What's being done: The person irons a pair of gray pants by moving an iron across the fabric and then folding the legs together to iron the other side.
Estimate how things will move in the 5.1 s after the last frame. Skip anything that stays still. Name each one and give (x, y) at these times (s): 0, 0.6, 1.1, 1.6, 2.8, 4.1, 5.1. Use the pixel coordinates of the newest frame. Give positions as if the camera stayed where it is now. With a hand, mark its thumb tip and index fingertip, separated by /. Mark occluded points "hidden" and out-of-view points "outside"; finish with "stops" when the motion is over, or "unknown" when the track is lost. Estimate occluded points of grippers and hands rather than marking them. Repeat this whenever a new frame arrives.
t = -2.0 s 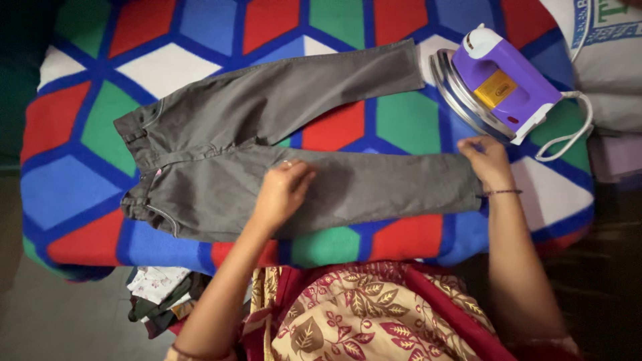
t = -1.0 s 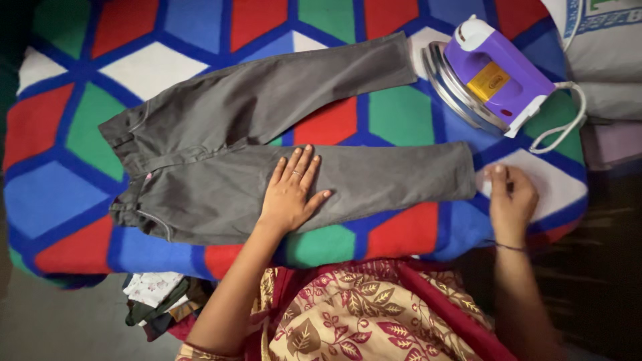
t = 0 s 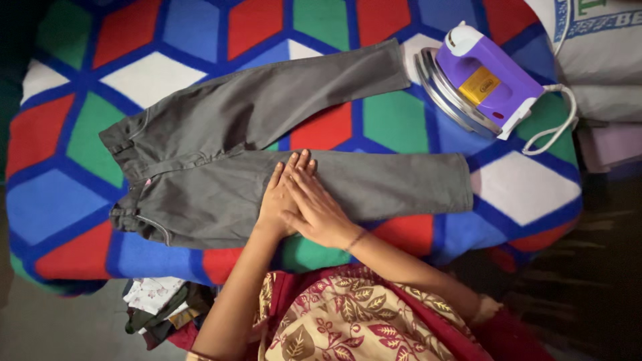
purple and white iron: (480, 82) (480, 82) (480, 82) (480, 82) (463, 83) (372, 188) (227, 187)
left hand: (316, 201)/(312, 157) (317, 201)/(295, 157) (220, 202)/(213, 171) (97, 217)/(92, 209) (290, 215)/(260, 166) (280, 213)/(238, 163) (117, 222)/(105, 229)
right hand: (283, 210)/(289, 169) (428, 180)/(455, 150) (290, 198)/(296, 152) (350, 182)/(362, 142) (470, 66)/(485, 54) (371, 183)/(368, 165) (219, 179)/(219, 172)

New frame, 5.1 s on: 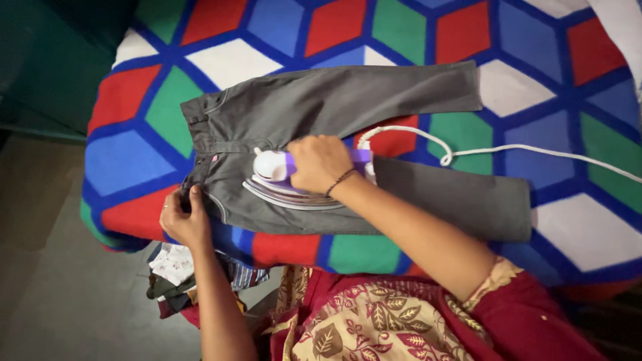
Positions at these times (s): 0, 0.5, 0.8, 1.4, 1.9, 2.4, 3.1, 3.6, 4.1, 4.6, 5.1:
purple and white iron: (304, 176) (262, 170) (271, 180) (349, 216) (281, 190) (281, 186) (374, 205) (272, 175) (297, 176) (395, 208) (385, 202)
left hand: (194, 187)/(183, 191) (189, 188)/(177, 187) (190, 187)/(179, 191) (189, 187)/(179, 191) (191, 190)/(180, 192) (190, 190)/(180, 194) (186, 190)/(177, 195) (188, 190)/(177, 192) (186, 191)/(177, 195) (268, 178)/(241, 157) (258, 183)/(232, 162)
right hand: (300, 167)/(300, 160) (252, 161)/(253, 154) (266, 170)/(267, 163) (351, 218)/(337, 208) (273, 183)/(272, 175) (275, 176)/(273, 170) (371, 204)/(364, 188) (264, 168)/(264, 161) (285, 164)/(287, 159) (401, 210)/(386, 191) (388, 206)/(382, 188)

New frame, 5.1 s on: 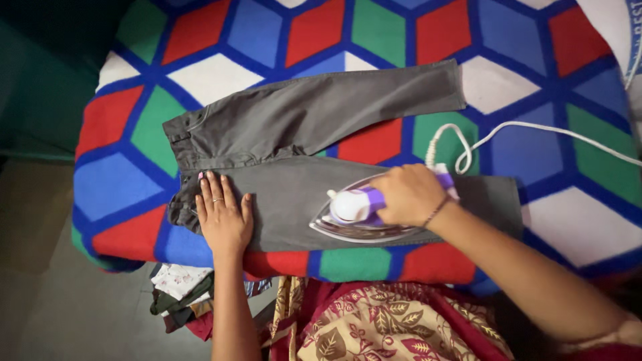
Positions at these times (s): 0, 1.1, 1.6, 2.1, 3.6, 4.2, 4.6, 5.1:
purple and white iron: (378, 208) (478, 200) (471, 202) (369, 178) (427, 203) (294, 209) (262, 197) (267, 201)
left hand: (249, 195)/(221, 175) (242, 194)/(219, 174) (242, 194)/(218, 174) (241, 193)/(218, 173) (194, 205)/(172, 193) (166, 213)/(161, 217) stops
right hand: (382, 211)/(375, 192) (486, 205)/(475, 182) (481, 212)/(466, 185) (367, 172)/(371, 163) (438, 208)/(425, 188) (294, 206)/(291, 193) (256, 192)/(257, 180) (265, 197)/(267, 185)

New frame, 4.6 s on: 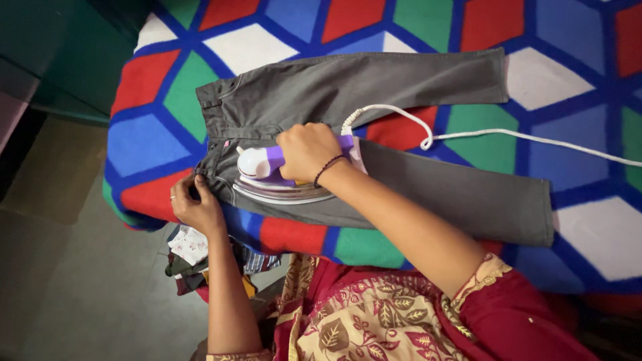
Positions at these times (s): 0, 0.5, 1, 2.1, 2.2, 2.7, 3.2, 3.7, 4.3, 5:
purple and white iron: (295, 170) (298, 175) (397, 199) (286, 158) (286, 156) (324, 182) (326, 163) (381, 213) (312, 160) (448, 217)
left hand: (199, 176)/(194, 179) (197, 176)/(193, 180) (199, 166)/(190, 163) (202, 146)/(198, 148) (206, 149)/(201, 146) (218, 159)/(211, 150) (227, 158)/(213, 139) (230, 159)/(217, 140) (220, 159)/(214, 142) (221, 159)/(211, 141)
right hand: (290, 165)/(291, 153) (298, 170)/(300, 159) (403, 203)/(398, 189) (275, 149)/(279, 141) (276, 147)/(280, 139) (329, 176)/(326, 167) (324, 154)/(326, 143) (391, 221)/(380, 209) (308, 155)/(310, 144) (458, 230)/(434, 208)

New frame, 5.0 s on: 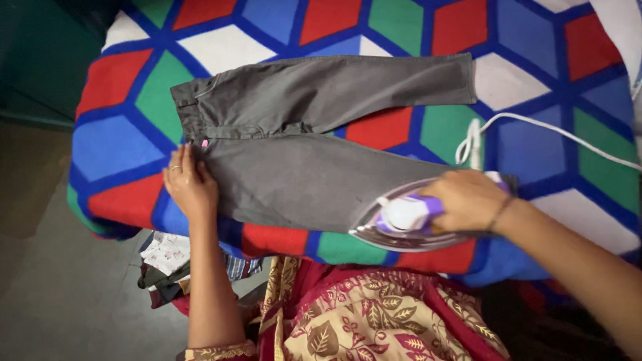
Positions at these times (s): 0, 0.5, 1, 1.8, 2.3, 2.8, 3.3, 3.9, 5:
purple and white iron: (426, 213) (456, 209) (347, 176) (415, 192) (520, 191) (405, 187) (326, 156) (267, 175) (268, 172)
left hand: (200, 163)/(188, 145) (271, 161)/(237, 139) (230, 163)/(208, 143) (228, 163)/(206, 143) (227, 163)/(205, 143) (225, 163)/(204, 143) (195, 165)/(170, 149) (179, 174)/(164, 158) (180, 175)/(165, 159)
right hand: (436, 225)/(413, 205) (465, 217)/(452, 191) (346, 173)/(349, 163) (432, 192)/(427, 173) (553, 195)/(551, 169) (427, 186)/(419, 165) (336, 144)/(337, 135) (273, 172)/(271, 156) (277, 164)/(275, 154)

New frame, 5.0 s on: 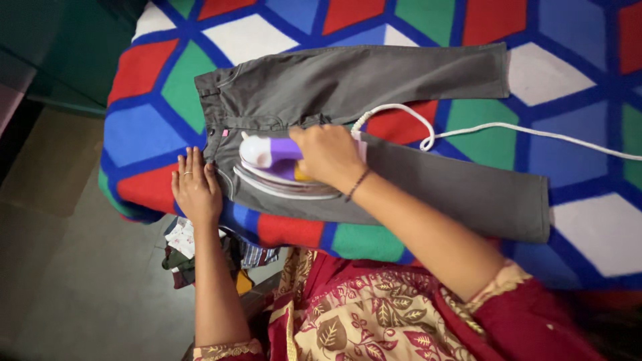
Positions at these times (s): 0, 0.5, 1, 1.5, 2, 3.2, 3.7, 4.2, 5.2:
purple and white iron: (294, 163) (301, 167) (354, 195) (285, 161) (395, 206) (384, 200) (517, 205) (436, 163) (451, 210)
left hand: (208, 164)/(194, 147) (209, 163)/(197, 148) (208, 164)/(195, 147) (207, 164)/(195, 148) (208, 163)/(196, 146) (216, 156)/(187, 141) (263, 153)/(237, 128) (255, 153)/(233, 131) (248, 154)/(232, 132)
right hand: (303, 156)/(301, 146) (306, 164)/(307, 150) (372, 194)/(359, 174) (296, 152)/(291, 141) (408, 212)/(397, 189) (397, 203)/(392, 175) (541, 213)/(538, 176) (458, 160)/(455, 139) (460, 222)/(462, 186)

